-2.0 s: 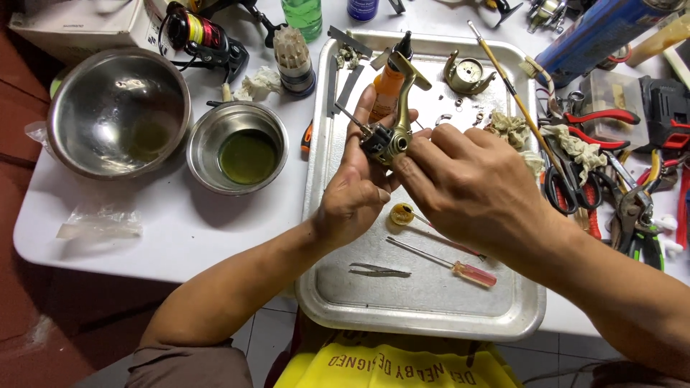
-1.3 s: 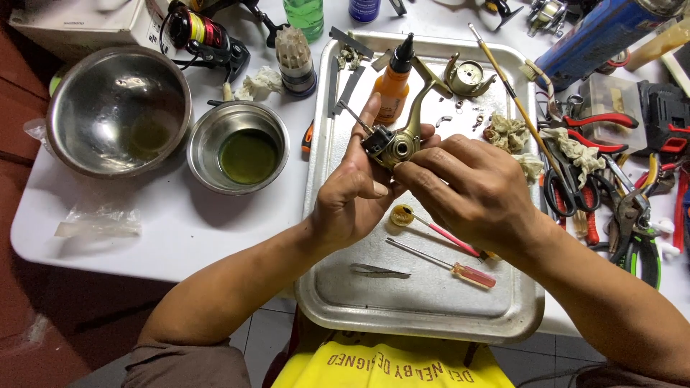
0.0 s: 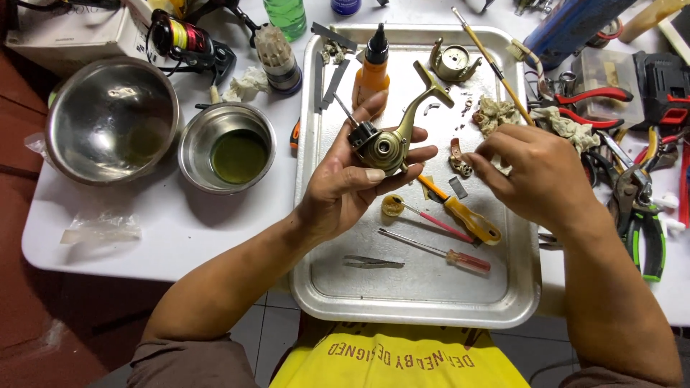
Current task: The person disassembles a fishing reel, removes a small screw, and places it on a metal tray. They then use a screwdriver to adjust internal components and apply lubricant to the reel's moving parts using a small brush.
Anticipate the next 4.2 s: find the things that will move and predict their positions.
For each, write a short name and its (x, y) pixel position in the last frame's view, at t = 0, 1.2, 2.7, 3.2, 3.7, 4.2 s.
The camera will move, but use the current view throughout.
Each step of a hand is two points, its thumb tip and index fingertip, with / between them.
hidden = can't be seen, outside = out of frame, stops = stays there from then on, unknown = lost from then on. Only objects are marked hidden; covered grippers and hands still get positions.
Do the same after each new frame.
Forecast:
gold fishing reel body: (387, 145) (390, 152) (391, 163) stops
yellow-handled screwdriver: (461, 212) (598, 128) (483, 137) (484, 153) (488, 167) (496, 171)
left hand: (381, 178)/(385, 98) (388, 162)/(391, 119) (398, 164)/(402, 132) (401, 167)/(403, 135) stops
right hand: (467, 161)/(482, 158) (616, 144)/(633, 97) (475, 142)/(501, 85) (457, 171)/(499, 120) (485, 168)/(527, 148) (483, 172)/(566, 163)

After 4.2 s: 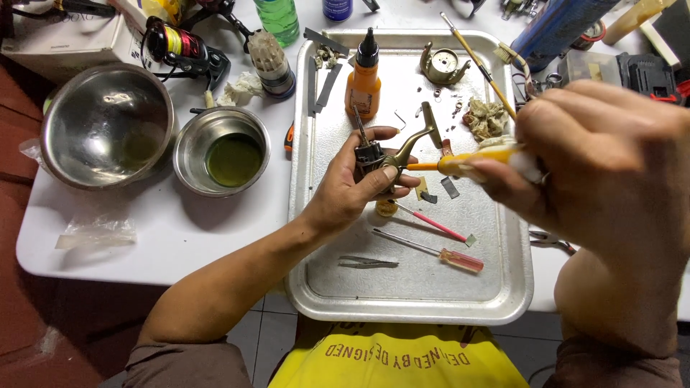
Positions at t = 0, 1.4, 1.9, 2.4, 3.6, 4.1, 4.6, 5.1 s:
yellow-handled screwdriver: (474, 163) (473, 157) (461, 155) (454, 154) (460, 155) (460, 157) (458, 188) (446, 188)
left hand: (394, 170)/(395, 137) (388, 164)/(388, 129) (387, 161)/(385, 127) (387, 159)/(384, 127) (389, 164)/(387, 129) (388, 162)/(388, 128) (385, 154)/(386, 128) (387, 156)/(387, 131)
right hand: (470, 168)/(549, 158) (455, 160)/(561, 166) (453, 152)/(525, 138) (486, 152)/(499, 132) (458, 162)/(505, 115) (438, 180)/(497, 141) (456, 192)/(470, 165) (446, 192)/(458, 165)

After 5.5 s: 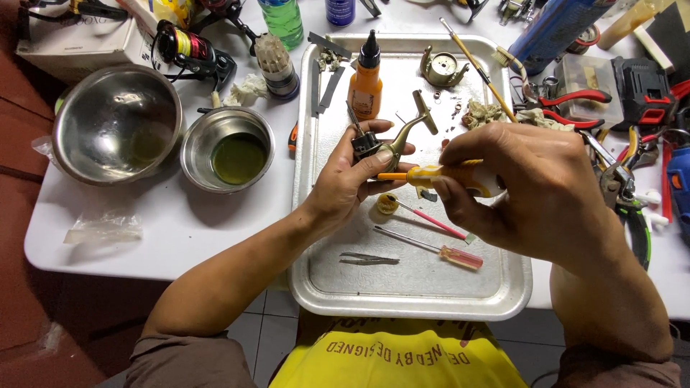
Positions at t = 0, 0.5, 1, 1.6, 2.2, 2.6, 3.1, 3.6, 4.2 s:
yellow-handled screwdriver: (442, 177) (435, 173) (437, 176) (432, 173) (430, 175) (427, 179) (431, 181) (426, 179) (423, 177)
left hand: (388, 153)/(389, 128) (386, 153)/(385, 129) (386, 152)/(383, 129) (383, 150)/(381, 131) (382, 149)/(380, 128) (382, 149)/(380, 127) (380, 147)/(377, 128) (383, 149)/(377, 130) (379, 148)/(372, 130)
right hand: (440, 181)/(450, 159) (448, 171)/(469, 157) (431, 190)/(510, 178) (431, 188)/(488, 160) (422, 182)/(491, 174) (416, 192)/(475, 182) (408, 202)/(496, 189) (420, 192)/(464, 163) (413, 191)/(481, 185)

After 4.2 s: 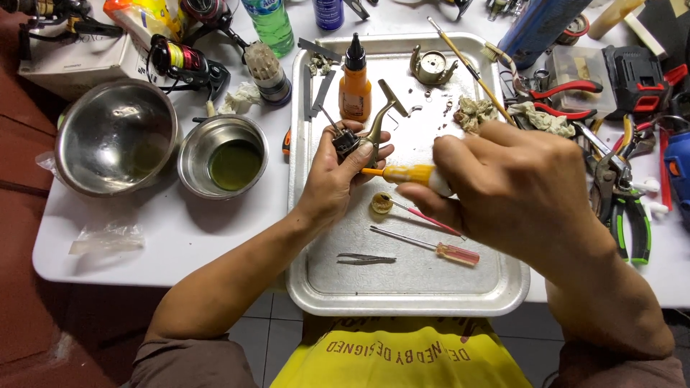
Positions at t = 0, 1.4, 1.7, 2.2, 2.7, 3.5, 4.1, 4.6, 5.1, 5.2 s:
yellow-handled screwdriver: (408, 175) (406, 173) (404, 177) (397, 179) (395, 179) (392, 188) (451, 148) (443, 138) stops
right hand: (397, 189)/(465, 181) (403, 189)/(439, 160) (387, 193)/(459, 187) (395, 203)/(421, 167) (391, 189)/(437, 180) (374, 202)/(432, 197) (465, 157)/(485, 128) (455, 146)/(472, 114) stops

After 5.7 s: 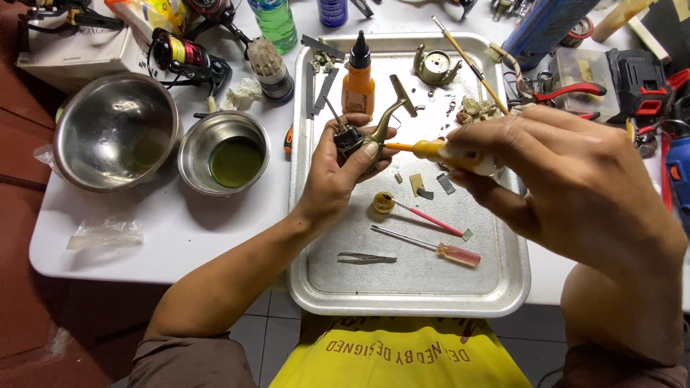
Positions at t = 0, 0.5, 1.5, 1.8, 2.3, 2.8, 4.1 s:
gold fishing reel body: (365, 142) (360, 136) (352, 131) (345, 125) (348, 133) (352, 138) (357, 141)
yellow-handled screwdriver: (443, 152) (439, 144) (439, 154) (427, 144) (427, 160) (415, 158) (411, 157)
left hand: (373, 147)/(369, 123) (370, 147)/(362, 119) (361, 143)/(356, 119) (357, 135)/(350, 105) (362, 149)/(354, 115) (365, 154)/(357, 106) (371, 156)/(363, 108)
right hand: (447, 175)/(459, 143) (461, 146)/(495, 131) (433, 175)/(512, 170) (439, 154)/(454, 147) (443, 169)/(432, 178) (413, 175)/(418, 165) (420, 169)/(411, 168)

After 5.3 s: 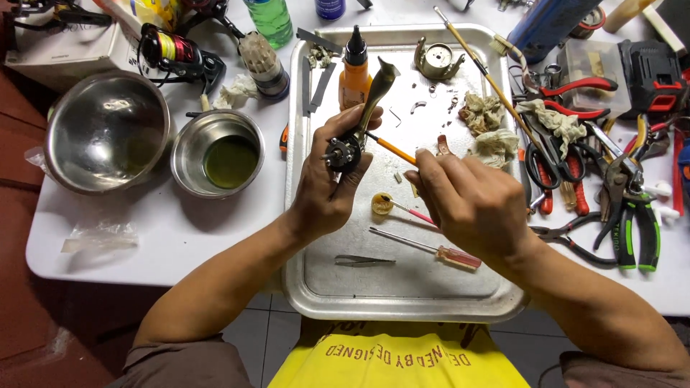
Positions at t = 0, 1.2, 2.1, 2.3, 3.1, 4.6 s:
gold fishing reel body: (353, 143) (358, 142) (381, 181) (401, 167) (426, 138) (389, 172)
yellow-handled screwdriver: (410, 160) (423, 158) (452, 126) (488, 114) (525, 90) (485, 121)
left hand: (370, 155)/(364, 110) (370, 154)/(367, 109) (381, 181)/(391, 122) (371, 160)/(382, 111) (343, 142)/(346, 112) (385, 187)/(409, 138)
right hand: (418, 177)/(418, 158) (433, 168)/(426, 167) (440, 141)/(436, 156) (472, 128)/(464, 144) (506, 109)/(493, 122) (469, 147)/(458, 143)

